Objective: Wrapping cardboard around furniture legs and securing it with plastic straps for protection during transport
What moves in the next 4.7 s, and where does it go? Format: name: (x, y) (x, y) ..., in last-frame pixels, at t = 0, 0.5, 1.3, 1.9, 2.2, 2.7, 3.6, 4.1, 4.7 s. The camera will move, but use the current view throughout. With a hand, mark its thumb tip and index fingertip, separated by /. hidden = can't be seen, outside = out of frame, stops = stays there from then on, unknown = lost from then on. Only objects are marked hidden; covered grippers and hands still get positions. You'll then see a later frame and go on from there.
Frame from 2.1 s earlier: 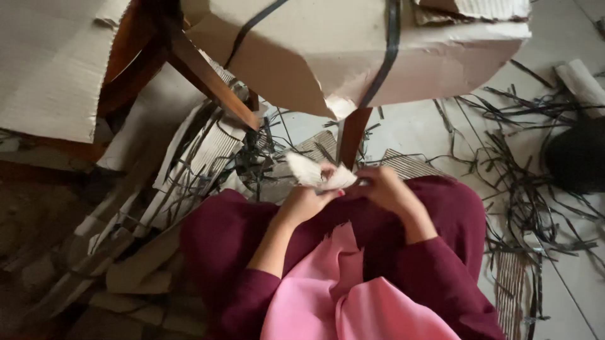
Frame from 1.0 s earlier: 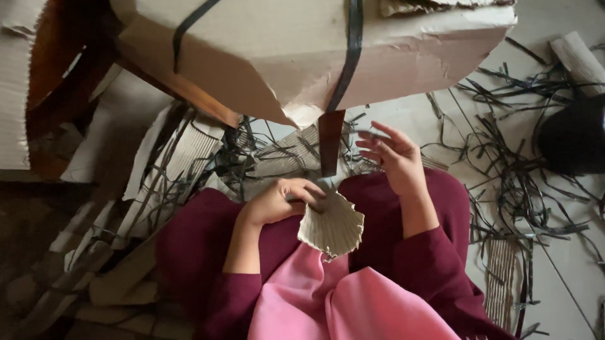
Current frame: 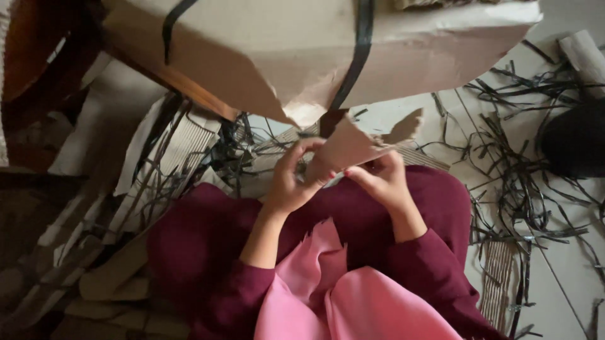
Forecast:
small corrugated cardboard piece: (354, 146) (348, 148) (327, 140) (330, 140) (341, 138) (337, 132) (338, 132) (335, 139) (338, 139)
black plastic strap: hidden hidden (389, 121) (394, 114) (410, 136) (393, 120) (396, 143) (375, 115) (350, 118)
left hand: (337, 174)/(323, 143) (325, 165)/(302, 157) (306, 118)/(298, 119) (325, 130)/(291, 112) (330, 154)/(305, 155) (353, 166)/(356, 162) (340, 156)/(341, 151) (326, 152)/(322, 149) (332, 146)/(306, 133)
right hand: (347, 170)/(357, 148) (362, 159)/(392, 154) (354, 111)/(371, 112) (368, 111)/(392, 103) (461, 123)/(430, 133) (429, 131)/(411, 129) (440, 144)/(438, 150) (390, 117)/(384, 118) (365, 123)/(374, 129)

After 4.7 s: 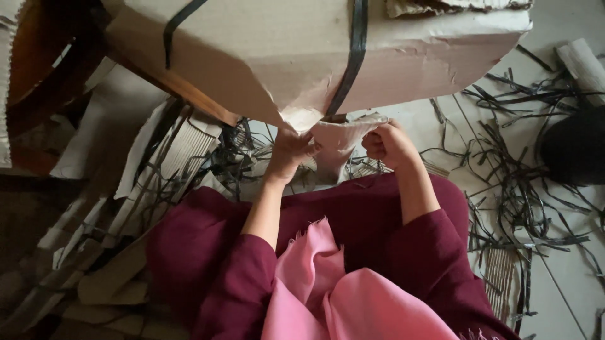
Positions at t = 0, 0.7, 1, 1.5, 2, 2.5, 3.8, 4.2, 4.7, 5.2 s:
small corrugated cardboard piece: (336, 144) (329, 142) (323, 147) (332, 126) (332, 126) (331, 130) (315, 144) stops
black plastic strap: (348, 123) (353, 133) (329, 136) (292, 134) (308, 153) (337, 143) (322, 139) (324, 144) stops
left hand: (330, 150)/(304, 137) (315, 141)/(311, 146) (302, 150)/(306, 151) (268, 155)/(273, 153) (335, 184)/(347, 193) (330, 150)/(335, 141) (313, 134)/(306, 132) (329, 138)/(320, 138) (315, 132)/(304, 138) (338, 160)/(331, 160)
right hand: (363, 127)/(372, 134) (350, 140)/(366, 130) (317, 137)/(343, 127) (315, 136)/(308, 137) (306, 144)/(309, 137) (329, 159)/(321, 154) (349, 141)/(336, 139) (346, 160)/(331, 165) (352, 148)/(324, 142) (343, 150)/(332, 156)

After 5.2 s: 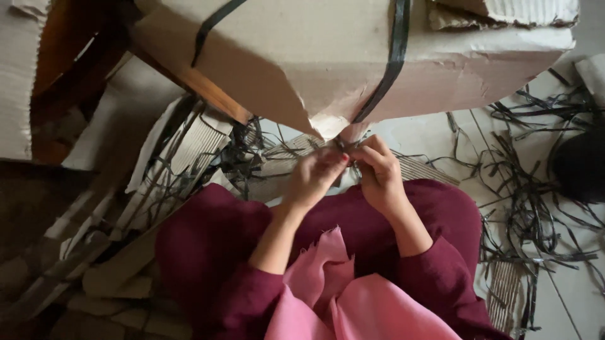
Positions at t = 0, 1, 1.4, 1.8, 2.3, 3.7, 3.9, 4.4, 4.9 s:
left hand: (352, 164)/(345, 164) (306, 131)/(305, 139) (292, 114)/(292, 119) (339, 145)/(323, 132) (346, 145)/(340, 146) (342, 144)/(332, 140) (340, 148)/(333, 142) (336, 147)/(313, 129) (329, 146)/(306, 129)
right hand: (359, 155)/(348, 161) (347, 175)/(343, 181) (363, 144)/(361, 150) (363, 146)/(362, 155) (363, 151)/(362, 159) (346, 150)/(341, 152) (346, 151)/(339, 149) (345, 151)/(341, 150) (342, 156)/(341, 150)

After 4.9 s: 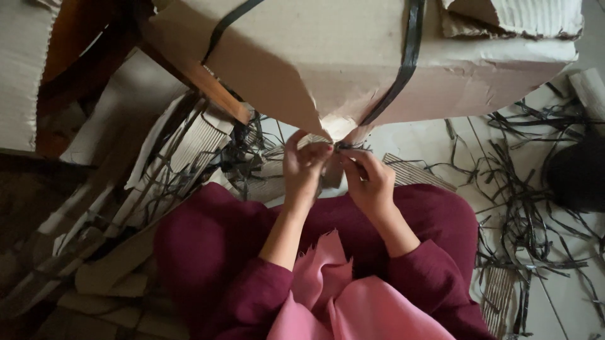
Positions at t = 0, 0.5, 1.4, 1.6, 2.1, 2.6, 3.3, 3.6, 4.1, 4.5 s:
black plastic strap: hidden hidden hidden (272, 179) (287, 172) (336, 183) (424, 149) (404, 137) (370, 142) (353, 153)
left hand: (332, 149)/(310, 131) (326, 138)/(315, 129) (310, 233)/(301, 228) (309, 229)/(297, 224) (298, 181)/(292, 184) (323, 175)/(327, 175) (314, 178)/(318, 174) (308, 176)/(311, 170) (327, 149)/(327, 148) (319, 143)/(320, 141)
right hand: (346, 158)/(344, 153) (359, 164)/(358, 159) (279, 192)/(276, 173) (280, 187)/(278, 190) (298, 183)/(292, 176) (353, 189)/(347, 186) (424, 153)/(426, 150) (427, 144)/(423, 142) (384, 141)/(378, 140) (361, 143)/(357, 142)

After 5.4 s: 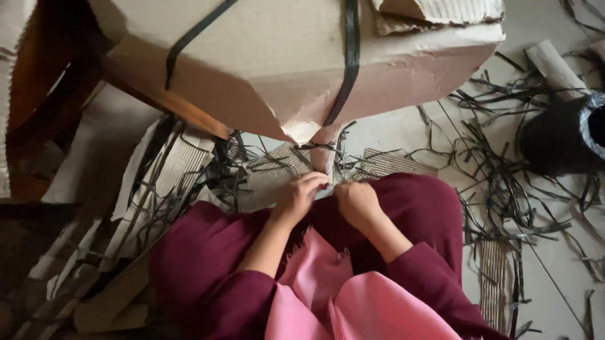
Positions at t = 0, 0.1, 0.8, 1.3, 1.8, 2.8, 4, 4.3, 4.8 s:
black plastic strap: (333, 184) (337, 184) (324, 177) (320, 178) (310, 187) (319, 178) stops
left hand: (318, 186)/(326, 184) (320, 184)/(333, 184) (320, 183)/(323, 173) (314, 177)/(318, 172) (318, 181)/(323, 177) (317, 173)/(321, 172) (327, 183)/(328, 183) (323, 181)/(324, 180) (320, 178)/(322, 175)
right hand: (341, 196)/(340, 197) (338, 201)/(337, 201) (322, 184)/(325, 181) (325, 184)/(324, 179) (323, 182)/(323, 176) (332, 188)/(317, 172) (322, 183)/(324, 176) stops

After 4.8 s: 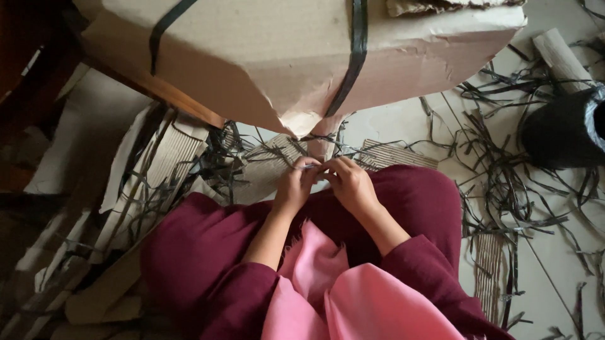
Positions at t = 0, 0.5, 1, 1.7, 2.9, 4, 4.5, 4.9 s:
black plastic strap: (317, 167) (319, 179) (325, 188) (321, 187) (323, 179) hidden (313, 169) (314, 168)
left hand: (318, 169)/(320, 165) (326, 180)/(327, 170) (331, 184)/(335, 185) (319, 171)/(326, 163) (319, 172)/(327, 163) (326, 180)/(330, 168) (317, 165)/(319, 160) (314, 161)/(312, 157)
right hand: (323, 175)/(323, 169) (324, 182)/(322, 171) (318, 183)/(312, 164) (327, 181)/(318, 171) (331, 186)/(326, 171) (325, 192)/(313, 183) (326, 173)/(321, 173) (318, 175)/(318, 174)

